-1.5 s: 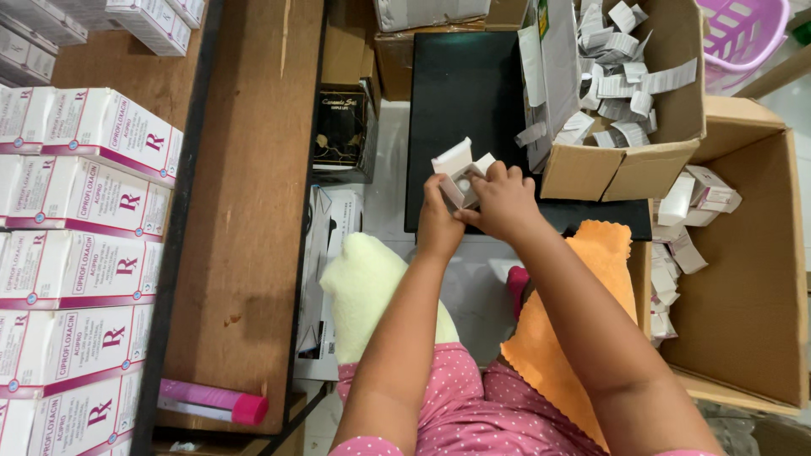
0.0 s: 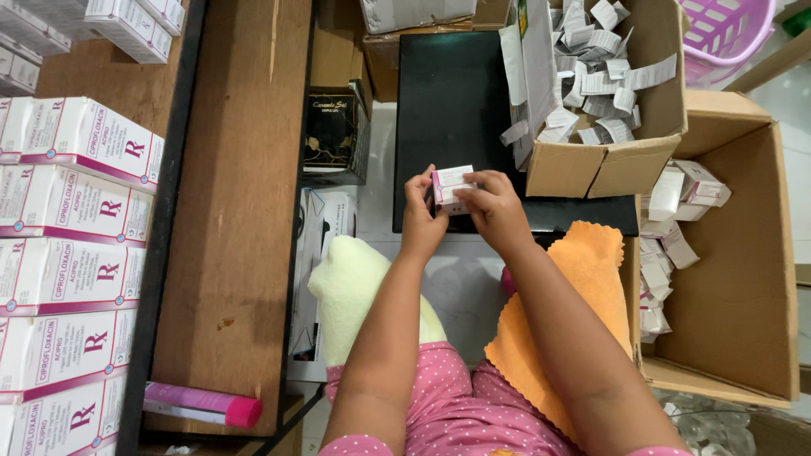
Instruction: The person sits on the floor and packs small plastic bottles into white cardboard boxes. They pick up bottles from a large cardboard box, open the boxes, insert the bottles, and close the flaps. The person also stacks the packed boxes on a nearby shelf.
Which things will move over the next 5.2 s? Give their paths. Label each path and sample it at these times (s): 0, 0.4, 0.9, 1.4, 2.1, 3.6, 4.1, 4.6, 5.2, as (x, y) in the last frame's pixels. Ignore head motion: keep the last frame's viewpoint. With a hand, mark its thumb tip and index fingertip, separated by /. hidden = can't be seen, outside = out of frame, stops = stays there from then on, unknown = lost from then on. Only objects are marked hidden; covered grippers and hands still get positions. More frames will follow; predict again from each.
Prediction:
white and pink medicine carton: (452, 189) (454, 187) (459, 177) (458, 73) (503, 102) stops
small clear plastic bottle: hidden hidden hidden hidden hidden (571, 390) (761, 412) (690, 261) (690, 240)
left hand: (443, 207)/(432, 180) (443, 207)/(436, 179) (443, 208)/(425, 166) (449, 194)/(409, 163) (441, 193)/(419, 152) (622, 281)/(632, 236) (706, 325)/(690, 267) (680, 283)/(650, 252) (687, 267)/(653, 243)
right hand: (464, 202)/(458, 192) (467, 199)/(462, 192) (455, 195)/(461, 179) (454, 104)/(456, 71) (780, 374)/(735, 351) (547, 385)/(568, 389) (696, 401)/(752, 430) (660, 228)/(672, 222) (618, 178)/(620, 181)

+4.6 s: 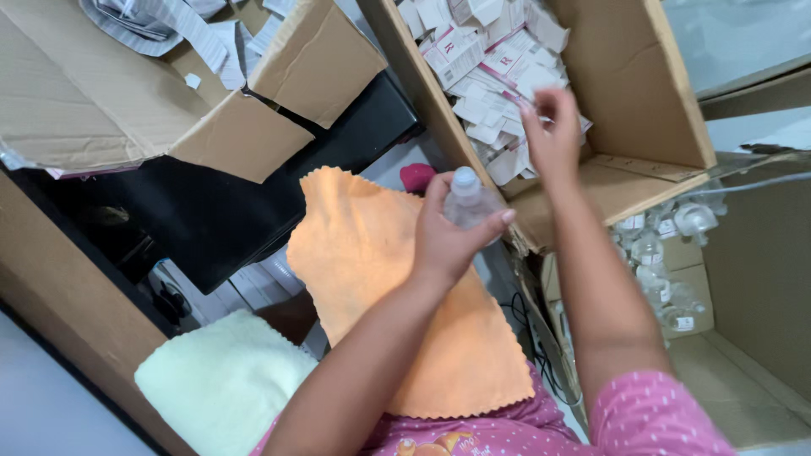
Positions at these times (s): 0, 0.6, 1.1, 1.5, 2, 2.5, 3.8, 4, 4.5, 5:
small clear plastic bottle: (471, 205) (480, 185) (501, 180) (480, 199) (290, 167) (257, 178) (237, 222) stops
white and pink medicine carton: hidden (508, 65) (574, 74) (546, 163) (552, 128) (515, 148) (293, 263) (282, 257) (294, 260) (280, 282)
left hand: (509, 215)/(474, 184) (515, 186)/(481, 166) (534, 183)/(501, 159) (507, 203)/(480, 176) (315, 161)/(283, 155) (272, 166)/(212, 170) (327, 259)/(316, 214) (313, 257)/(304, 214) (324, 264)/(298, 217) (320, 284)/(304, 234)
right hand: (524, 114)/(538, 96) (496, 51)/(507, 49) (591, 99)/(615, 102) (588, 199)/(600, 168) (594, 190)/(612, 148) (567, 210)/(592, 166) (387, 312)/(394, 270) (380, 289)/(376, 260) (391, 293)/(403, 253) (353, 318)/(367, 238)

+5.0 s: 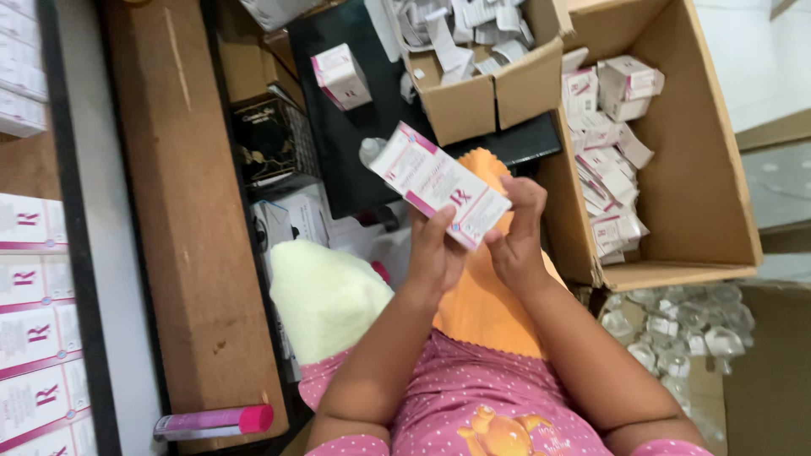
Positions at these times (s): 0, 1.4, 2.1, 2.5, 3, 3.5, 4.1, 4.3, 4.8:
small clear plastic bottle: (373, 152) (373, 152) (392, 183) (406, 180) (405, 163) (382, 170) (399, 164) (395, 159) (346, 233)
white and pink medicine carton: (440, 185) (330, 167) (330, 167) (330, 167) (330, 167) (330, 167) (330, 167) (330, 167) (343, 178)
folded paper leaflet: hidden outside (387, 141) (387, 169) (377, 157) (386, 183) (402, 165) (402, 155) (361, 239)
left hand: (447, 208)/(431, 174) (379, 182)/(337, 174) (412, 195)/(376, 175) (418, 199)/(393, 168) (414, 192)/(355, 170) (401, 191)/(360, 164) (346, 202)/(301, 184) (340, 199)/(305, 185) (372, 193)/(339, 167)
right hand: (483, 230)/(503, 176) (488, 12)/outside (419, 171)/(403, 146) (420, 196)/(405, 166) (409, 191)/(403, 153) (400, 188)/(398, 157) (407, 176)/(414, 149) (410, 165)/(400, 149) (374, 235)/(351, 221)

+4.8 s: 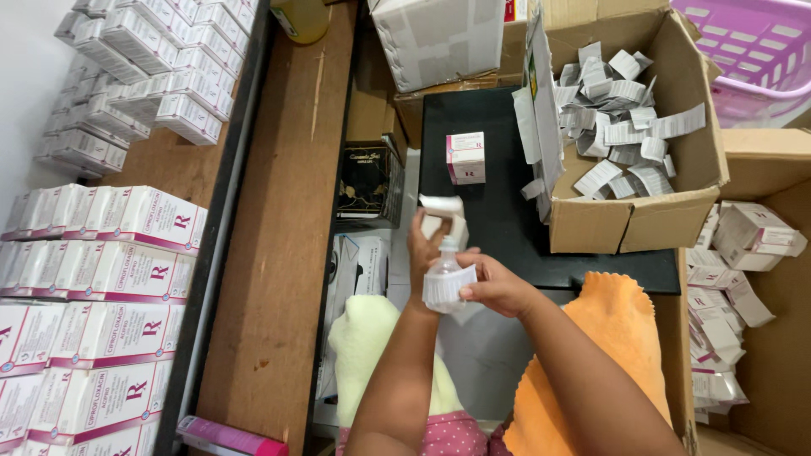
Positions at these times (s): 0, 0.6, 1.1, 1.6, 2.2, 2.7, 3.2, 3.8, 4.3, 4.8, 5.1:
small clear plastic bottle: (447, 281) (475, 223) (469, 224) (465, 220) (465, 228) (464, 234) hidden hidden hidden hidden hidden
white and pink medicine carton: (444, 223) (470, 226) (469, 226) (464, 221) (475, 224) (460, 229) (452, 219) (466, 226) (467, 222) stops
left hand: (467, 245)/(442, 212) (471, 248)/(449, 217) (472, 247)/(441, 217) (467, 244)/(446, 220) (470, 244)/(451, 219) (467, 251)/(445, 231) (466, 243)/(434, 209) (475, 247)/(460, 231) (468, 240)/(444, 226) (466, 241)/(449, 224) (466, 238)/(460, 227)
right hand: (466, 288)/(440, 266) (473, 246)/(485, 201) (463, 242)/(478, 204) (457, 245)/(477, 206) (466, 245)/(469, 232) (477, 227)/(488, 210) (464, 235)/(472, 228) (465, 215)/(465, 186) (485, 225)/(467, 212) (478, 234)/(464, 217) (473, 241)/(464, 216)

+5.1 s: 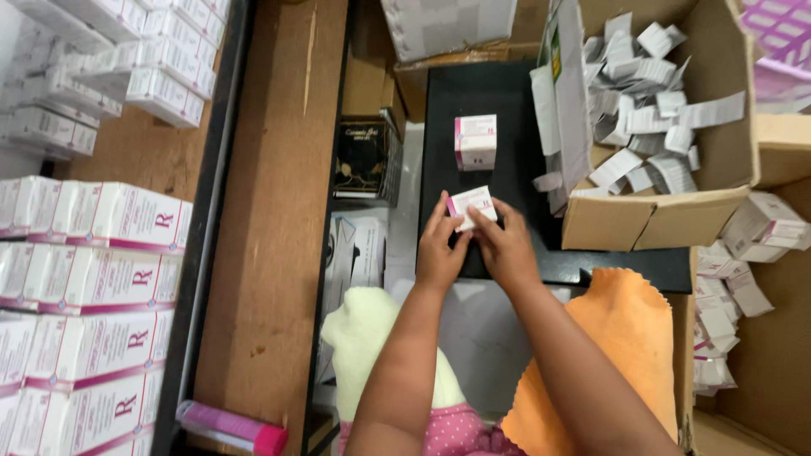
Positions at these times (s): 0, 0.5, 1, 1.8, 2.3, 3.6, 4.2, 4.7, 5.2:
white and pink medicine carton: (473, 209) (483, 152) (492, 157) stops
small clear plastic bottle: hidden hidden hidden hidden (699, 445) outside (726, 395) (732, 397) (752, 405)
white and pink medicine carton: hidden hidden hidden hidden hidden hidden (748, 269) (728, 277) outside
left hand: (468, 230)/(462, 219) (455, 221)/(446, 203) (461, 229)/(460, 217) (782, 423)/(793, 388) (723, 397)/(723, 374) (742, 415)/(711, 378) (773, 406)/(725, 372) (778, 405)/(729, 373) (800, 428)/(757, 389)
right hand: (475, 234)/(468, 209) (485, 173)/(479, 147) (490, 191)/(492, 141) (760, 442)/(767, 439) (682, 455)/(686, 449) outside (783, 300)/(790, 301) (750, 298)/(745, 295) outside

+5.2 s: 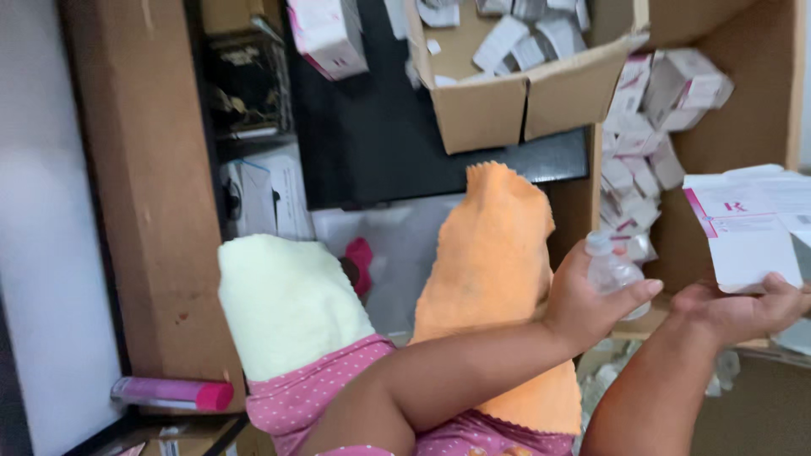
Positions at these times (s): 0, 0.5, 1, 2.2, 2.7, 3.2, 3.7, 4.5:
small clear plastic bottle: (615, 276) (324, 182) (343, 163) hidden hidden hidden (302, 168) hidden
white and pink medicine carton: (750, 222) (438, 81) (370, 121) (349, 136) (341, 138) (318, 136) (342, 144) (320, 127)
left hand: (650, 288)/(619, 258) (346, 172)/(310, 166) (371, 170)/(316, 148) (326, 170)/(278, 125) (286, 156)/(294, 114) (277, 148)/(327, 124) (300, 151)/(345, 130) (282, 170)/(287, 114)
right hand: (781, 279)/(795, 244) (512, 185)/(532, 175) (427, 166)/(424, 150) (358, 183)/(368, 138) (359, 177)/(359, 150) (325, 218)/(314, 190) (347, 193)/(346, 175) (353, 186)/(359, 149)

